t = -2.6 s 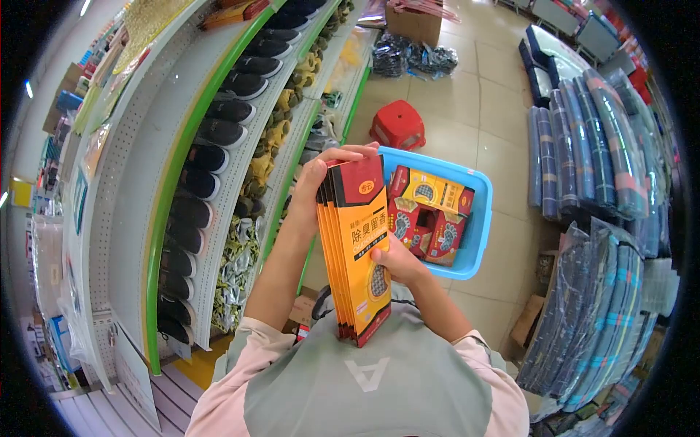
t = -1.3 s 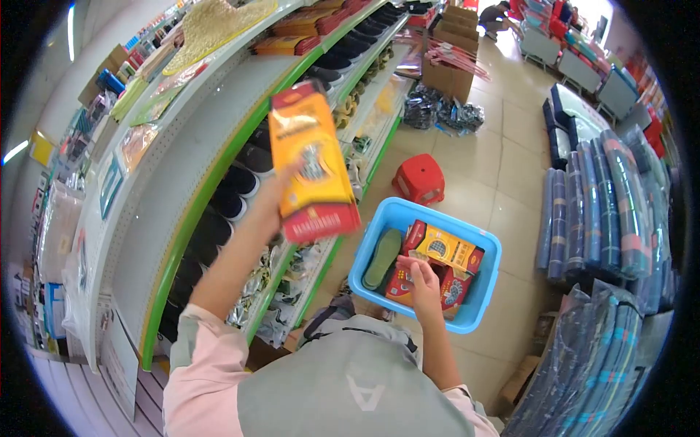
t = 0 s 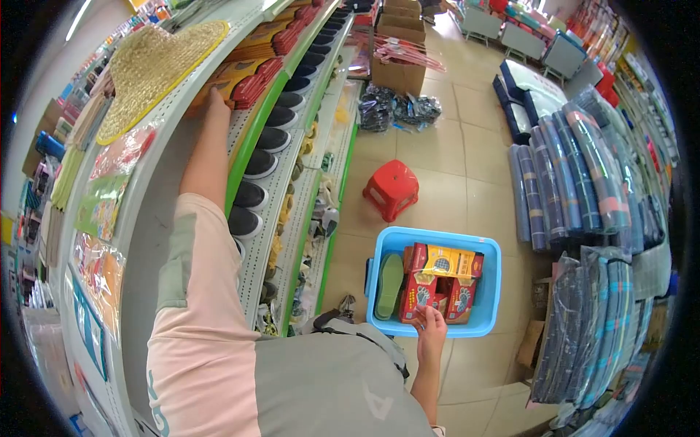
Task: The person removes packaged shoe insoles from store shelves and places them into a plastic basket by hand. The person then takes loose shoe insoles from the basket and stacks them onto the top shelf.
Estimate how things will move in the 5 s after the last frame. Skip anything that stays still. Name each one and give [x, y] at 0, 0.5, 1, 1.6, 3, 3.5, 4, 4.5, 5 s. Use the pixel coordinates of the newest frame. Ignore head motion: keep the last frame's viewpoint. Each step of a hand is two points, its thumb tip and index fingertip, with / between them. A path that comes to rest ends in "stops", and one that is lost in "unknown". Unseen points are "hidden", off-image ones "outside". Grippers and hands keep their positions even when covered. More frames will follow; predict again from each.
stack of orange insole packs: [446, 262] [446, 262] [446, 262] [446, 262] [446, 262] [446, 262] [446, 262] [447, 260] [455, 289]
left hand: [210, 84]/[218, 87] [216, 81]/[216, 93] [217, 60]/[199, 54] [255, 54]/[246, 59] [259, 58]/[250, 56] [330, 36]/[315, 38] [385, 296]/[386, 297] [371, 368]/[373, 367] [403, 330]/[394, 320]
right hand: [432, 309]/[426, 307] [444, 309]/[439, 308] [436, 310]/[431, 310] [427, 318]/[423, 318] [419, 330]/[415, 329] [444, 316]/[441, 316] [451, 284]/[446, 286] [454, 262]/[448, 264] [467, 290]/[461, 283]

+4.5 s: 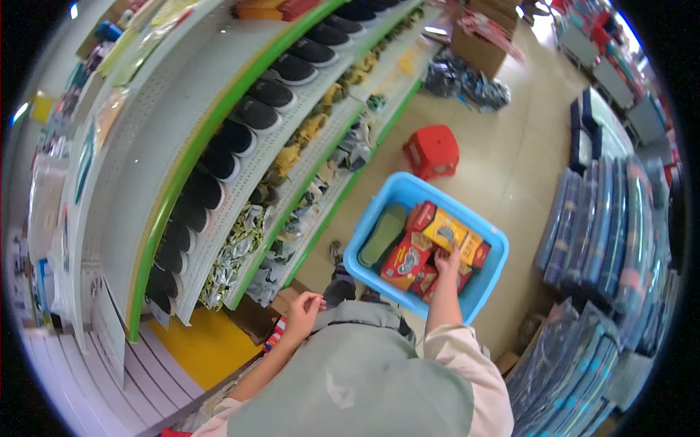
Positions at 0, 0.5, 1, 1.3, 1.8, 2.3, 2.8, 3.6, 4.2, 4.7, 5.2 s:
stack of orange insole packs: [452, 235] [440, 258] [363, 230] [244, 97] [250, 31] [256, 31] [254, 29] [253, 21] [248, 30] stops
left hand: [318, 299]/[321, 299] [361, 267]/[358, 254] [361, 246]/[357, 228] [224, 90]/[242, 92] [234, 25]/[237, 30] [249, 29]/[246, 44] [247, 29]/[248, 39] [230, 18]/[230, 23] [339, 294]/[340, 293] [334, 287]/[336, 288] [328, 295]/[329, 296]
right hand: [458, 241]/[452, 241] [452, 266]/[450, 256] [393, 238]/[381, 233] [393, 237]/[382, 235] [403, 256]/[395, 251] [388, 248]/[384, 246] [398, 269]/[394, 268] [415, 282]/[410, 279] [453, 288]/[450, 290] [451, 289]/[460, 290] [450, 283]/[465, 285]

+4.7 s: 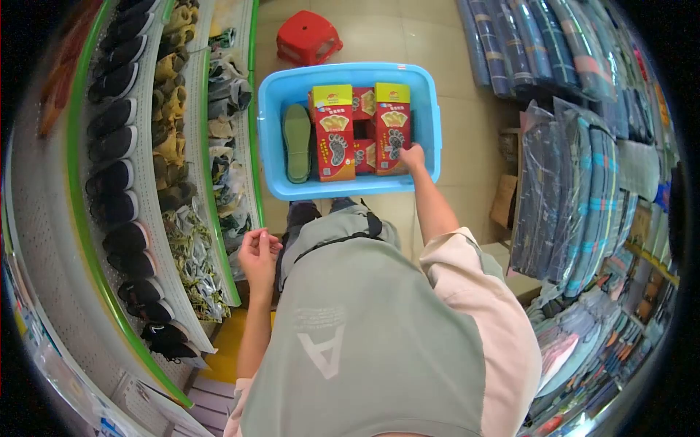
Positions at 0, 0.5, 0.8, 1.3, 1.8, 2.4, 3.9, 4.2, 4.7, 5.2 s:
stack of red insole packs with yellow tops: [393, 129] [392, 128] [392, 127] [390, 127] [314, 144] [74, 202] [55, 145] [55, 135] stops
left hand: [264, 232]/[268, 231] [267, 243]/[270, 242] [266, 247]/[268, 246] [286, 228]/[287, 226] [305, 193]/[284, 170] [62, 219]/[74, 206] [46, 155]/[53, 157] [47, 144]/[54, 148] [32, 161]/[34, 165] [197, 220]/[191, 209]
right hand: [400, 149]/[411, 144] [395, 144]/[412, 137] [391, 139]/[406, 130] [392, 142]/[402, 134] [329, 178]/[331, 150] [272, 173]/[266, 167] [260, 159]/[259, 158] [266, 162]/[265, 161] [327, 162]/[325, 163] [352, 144]/[362, 140]

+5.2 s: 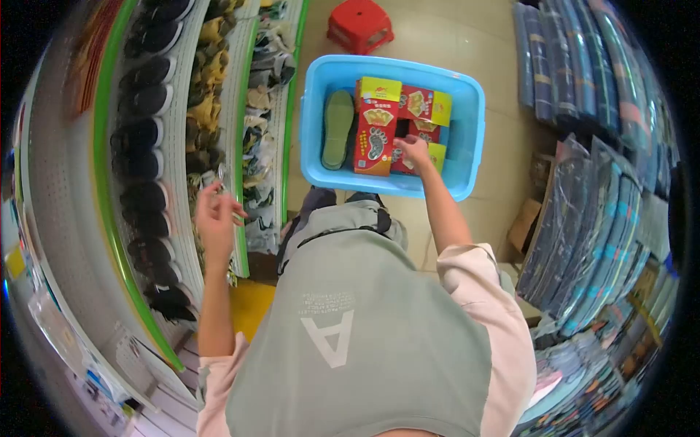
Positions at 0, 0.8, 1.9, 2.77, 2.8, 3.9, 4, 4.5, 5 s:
stack of red insole packs with yellow tops: [376, 126] [378, 127] [72, 207] [77, 138] stops
stack of red insole packs with yellow tops: [405, 160] [405, 160] [405, 160] [405, 160] [405, 160] [405, 160] [405, 160] [405, 160] [386, 149]
left hand: [227, 196]/[222, 183] [297, 213]/[293, 203] [55, 223]/[69, 203] [63, 146]/[73, 142] [63, 146]/[74, 142] [65, 159]/[72, 164] [69, 171]/[64, 181] [86, 189]/[77, 192] [85, 190]/[79, 194]
right hand: [394, 143]/[403, 139] [388, 139]/[390, 127] [316, 172]/[304, 168] [317, 170]/[311, 163] [317, 170]/[311, 163] [356, 161]/[353, 160] [374, 165]/[370, 165] [410, 135]/[407, 138] [398, 134]/[400, 134]

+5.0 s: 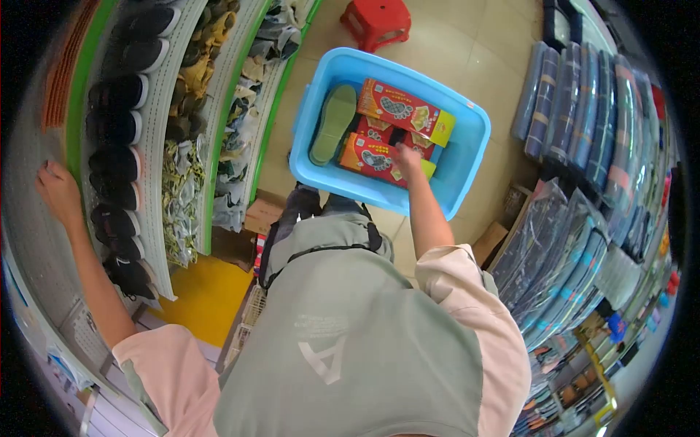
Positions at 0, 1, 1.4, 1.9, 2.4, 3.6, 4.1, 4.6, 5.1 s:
stack of red insole packs with yellow tops: [383, 161] [381, 168] [381, 172] [247, 315] [198, 315] [51, 147] [47, 157] [48, 148] [47, 151]
left hand: [52, 160]/[45, 161] [48, 166]/[45, 170] [42, 186]/[34, 185] [256, 313]/[248, 290] [217, 303]/[206, 285] [43, 155]/[49, 148] [36, 164]/[44, 163] [40, 155]/[54, 165] [41, 174]/[43, 178]
right hand: [394, 144]/[395, 144] [397, 163]/[397, 150] [408, 177]/[414, 160] [278, 294]/[265, 278] [225, 299]/[212, 285] [343, 236]/[341, 227] [291, 246]/[292, 238] [278, 246]/[277, 237] [318, 214]/[321, 205]

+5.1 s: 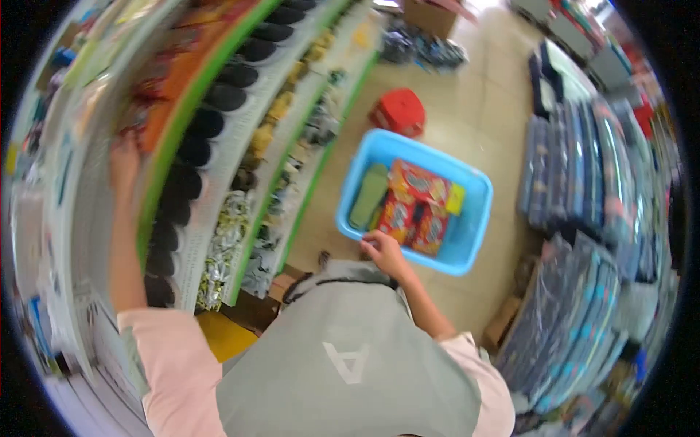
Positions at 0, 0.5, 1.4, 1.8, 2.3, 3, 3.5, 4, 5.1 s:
stack of red insole packs with yellow tops: [425, 186] [425, 186] [425, 180] [426, 197] [405, 202] [159, 208] [116, 177] [125, 161] [131, 165]
left hand: [131, 131]/[123, 142] [131, 160]/[122, 162] [130, 163]/[123, 163] [135, 160]/[126, 160] [368, 218]/[349, 188] [144, 231]/[155, 218] [95, 178]/[105, 173] [103, 163]/[120, 173] [137, 175]/[117, 169]
right hand: [364, 243]/[366, 239] [398, 222]/[396, 223] [432, 183]/[430, 187] [435, 202]/[433, 200] [426, 200]/[416, 196] [309, 217]/[298, 221] [306, 231]/[300, 234] [343, 235]/[338, 236] [407, 234]/[402, 237]

